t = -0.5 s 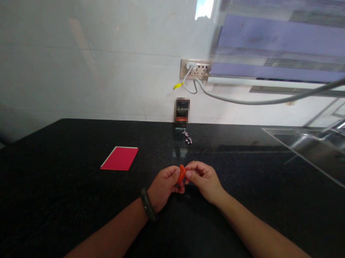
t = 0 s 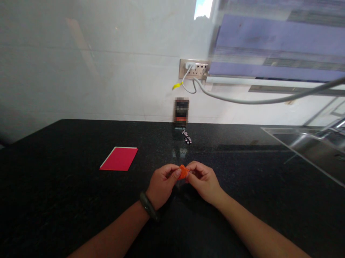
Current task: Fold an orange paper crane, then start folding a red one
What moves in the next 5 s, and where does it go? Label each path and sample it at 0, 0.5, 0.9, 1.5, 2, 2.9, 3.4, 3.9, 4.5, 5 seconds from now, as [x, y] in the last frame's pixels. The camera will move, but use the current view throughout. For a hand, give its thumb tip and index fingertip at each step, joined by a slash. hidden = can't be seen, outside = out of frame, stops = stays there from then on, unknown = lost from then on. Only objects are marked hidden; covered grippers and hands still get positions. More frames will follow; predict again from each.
left hand: [182, 171]/[183, 172] [182, 173]/[184, 174] [179, 171]/[183, 175] [182, 175]/[181, 160] [181, 174]/[183, 173] [182, 171]/[183, 173] [179, 171]/[179, 179] [180, 169]/[181, 178] [177, 163]/[180, 179] [179, 166]/[178, 168]
right hand: [184, 173]/[185, 175] [186, 172]/[184, 175] [185, 174]/[180, 164] [187, 172]/[184, 176] [187, 173]/[183, 177] [182, 175]/[183, 178] [180, 174]/[183, 180] [182, 170]/[185, 177] [186, 171]/[183, 182] [181, 174]/[184, 170]

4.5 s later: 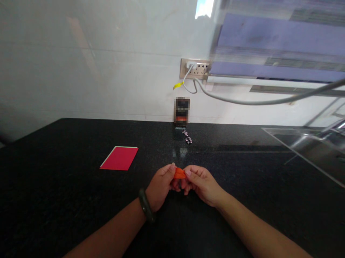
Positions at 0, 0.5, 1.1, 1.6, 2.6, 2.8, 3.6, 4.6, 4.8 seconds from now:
orange paper crane: [180, 173] [182, 174] [182, 174] [183, 175] [182, 182] [183, 182] [182, 180] stops
left hand: [177, 163]/[180, 179] [179, 166]/[179, 168] [178, 173]/[181, 167] [181, 171]/[182, 170] [181, 176]/[181, 172] [183, 177]/[181, 173] [184, 172]/[182, 177] stops
right hand: [186, 171]/[184, 182] [182, 174]/[184, 170] [184, 175]/[187, 170] [183, 176]/[185, 172] [183, 175]/[187, 182] [183, 173]/[188, 181] [183, 175]/[184, 177] stops

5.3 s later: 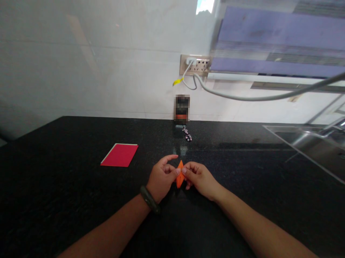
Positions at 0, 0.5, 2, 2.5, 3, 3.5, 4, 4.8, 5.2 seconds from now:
orange paper crane: [180, 175] [185, 174] [183, 168] [183, 167] [183, 171] [183, 171] [182, 170] [182, 171] [180, 174]
left hand: [182, 170]/[177, 158] [183, 173]/[186, 167] [185, 175]/[188, 173] [186, 174]/[187, 171] [184, 172]/[185, 172] [185, 170]/[185, 171] [183, 172]/[182, 170] [183, 171]/[182, 170] [185, 171]/[185, 170]
right hand: [181, 169]/[184, 175] [185, 166]/[190, 173] [184, 169]/[187, 168] [185, 171]/[185, 170] [189, 173]/[182, 176] [188, 168]/[187, 168] [183, 171]/[185, 171] [184, 173]/[183, 170] [185, 169]/[183, 170]

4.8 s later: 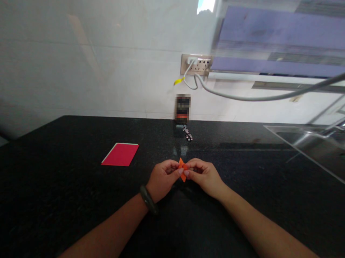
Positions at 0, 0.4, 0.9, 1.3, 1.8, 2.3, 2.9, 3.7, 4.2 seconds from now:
orange paper crane: [183, 171] [181, 174] [180, 176] [180, 178] [181, 179] [182, 174] [180, 174] stops
left hand: [184, 170]/[183, 169] [186, 170]/[186, 170] [186, 168]/[186, 174] [186, 168]/[185, 176] [187, 172]/[186, 173] [187, 171]/[187, 171] [187, 170]/[186, 173] [186, 170]/[185, 175] [183, 167]/[181, 172]
right hand: [185, 172]/[184, 170] [186, 169]/[184, 170] [185, 171]/[184, 172] [185, 172]/[184, 173] [189, 172]/[184, 173] [190, 172]/[187, 177] [190, 175]/[185, 176] stops

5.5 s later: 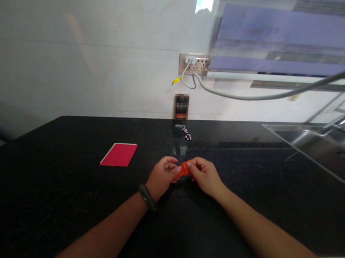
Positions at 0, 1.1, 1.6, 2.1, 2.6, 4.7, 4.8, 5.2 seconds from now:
orange paper crane: [184, 170] [183, 166] [184, 165] [184, 167] [184, 165] hidden hidden [203, 136]
left hand: [183, 168]/[178, 164] [179, 164]/[177, 172] [179, 164]/[176, 173] [180, 166]/[177, 172] [178, 163]/[177, 169] [174, 158]/[174, 164] stops
right hand: [187, 164]/[189, 171] [190, 161]/[191, 164] [191, 161]/[192, 163] [191, 163]/[190, 166] [190, 162]/[189, 164] unknown

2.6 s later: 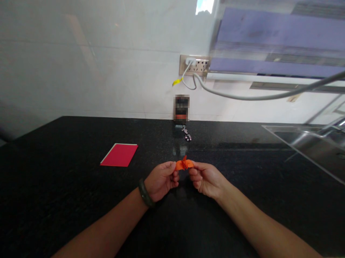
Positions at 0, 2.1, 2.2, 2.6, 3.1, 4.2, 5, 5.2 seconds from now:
orange paper crane: [184, 165] hidden hidden [203, 136] stops
red paper sheet: [119, 156] [119, 156] [119, 156] [119, 156] [119, 156] [122, 153] [179, 155] [189, 153]
left hand: [178, 163]/[177, 169] [173, 159]/[174, 164] [173, 158]/[174, 164] [173, 158]/[174, 164] [172, 157]/[171, 163] [132, 155]/[122, 157] [176, 166]/[178, 170] [191, 173]/[189, 172]

